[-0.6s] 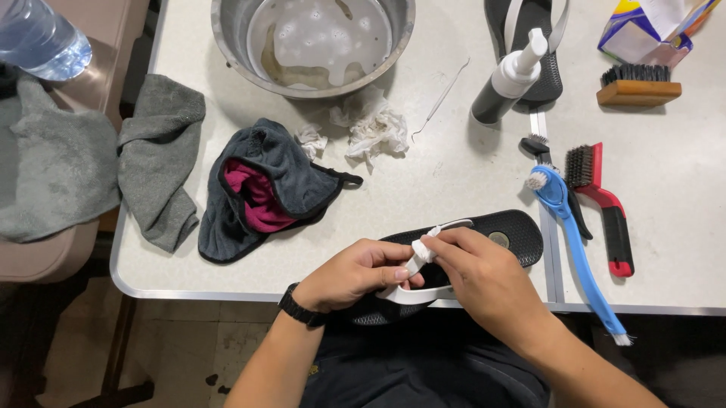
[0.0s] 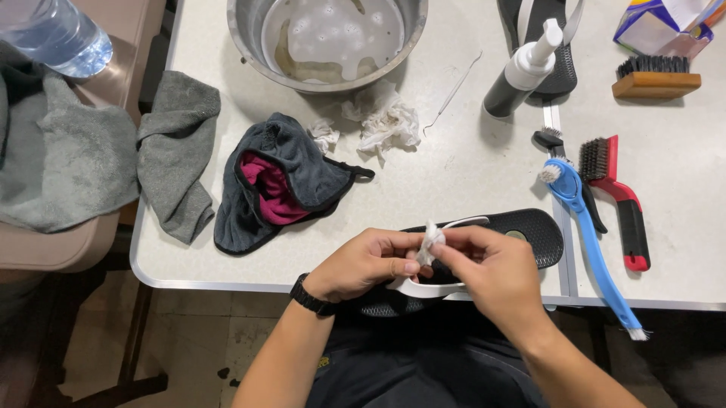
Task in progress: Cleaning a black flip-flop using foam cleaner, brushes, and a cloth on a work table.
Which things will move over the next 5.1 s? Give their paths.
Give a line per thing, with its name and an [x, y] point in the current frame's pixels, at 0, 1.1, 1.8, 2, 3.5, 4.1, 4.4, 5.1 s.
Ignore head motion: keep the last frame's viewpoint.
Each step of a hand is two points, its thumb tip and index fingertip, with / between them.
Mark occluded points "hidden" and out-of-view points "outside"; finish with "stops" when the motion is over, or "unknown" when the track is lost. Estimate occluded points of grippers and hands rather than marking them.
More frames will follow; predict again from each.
small crumpled white tissue: [431, 243] [464, 233] [434, 252] [467, 224] [533, 268] [478, 218] [497, 204] [481, 199]
left hand: [424, 268]/[441, 249] [419, 260]/[437, 238] [429, 274]/[446, 243] [431, 276]/[441, 226] [382, 358]/[381, 352] [442, 301]/[409, 233] [443, 299]/[410, 229] [429, 304]/[437, 261]
right hand: [435, 248]/[438, 233] [473, 235]/[469, 225] [438, 262]/[436, 251] [468, 232]/[475, 217] [541, 277]/[548, 260] [481, 220]/[495, 227] [497, 209]/[510, 207] [491, 199]/[499, 204]

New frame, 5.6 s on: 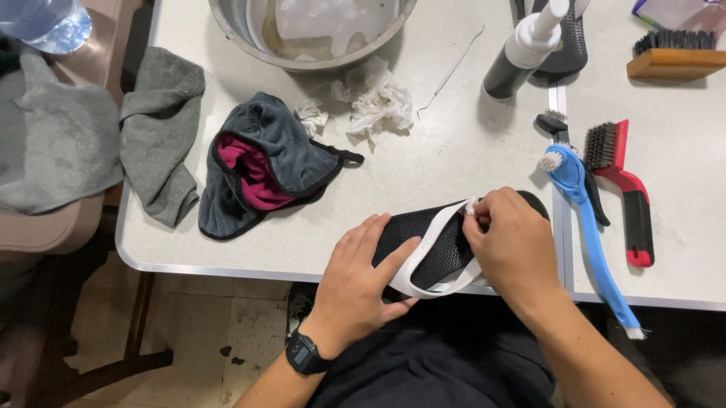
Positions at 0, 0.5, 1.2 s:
black flip-flop with white straps: [445, 246] [441, 245] [418, 250]
small crumpled white tissue: [472, 207] [468, 207] [479, 191]
left hand: [414, 296]/[415, 239] [422, 295]/[398, 225] [357, 277]/[357, 206]
right hand: [473, 216]/[481, 222] [474, 214]/[484, 219] [478, 203]/[487, 160]

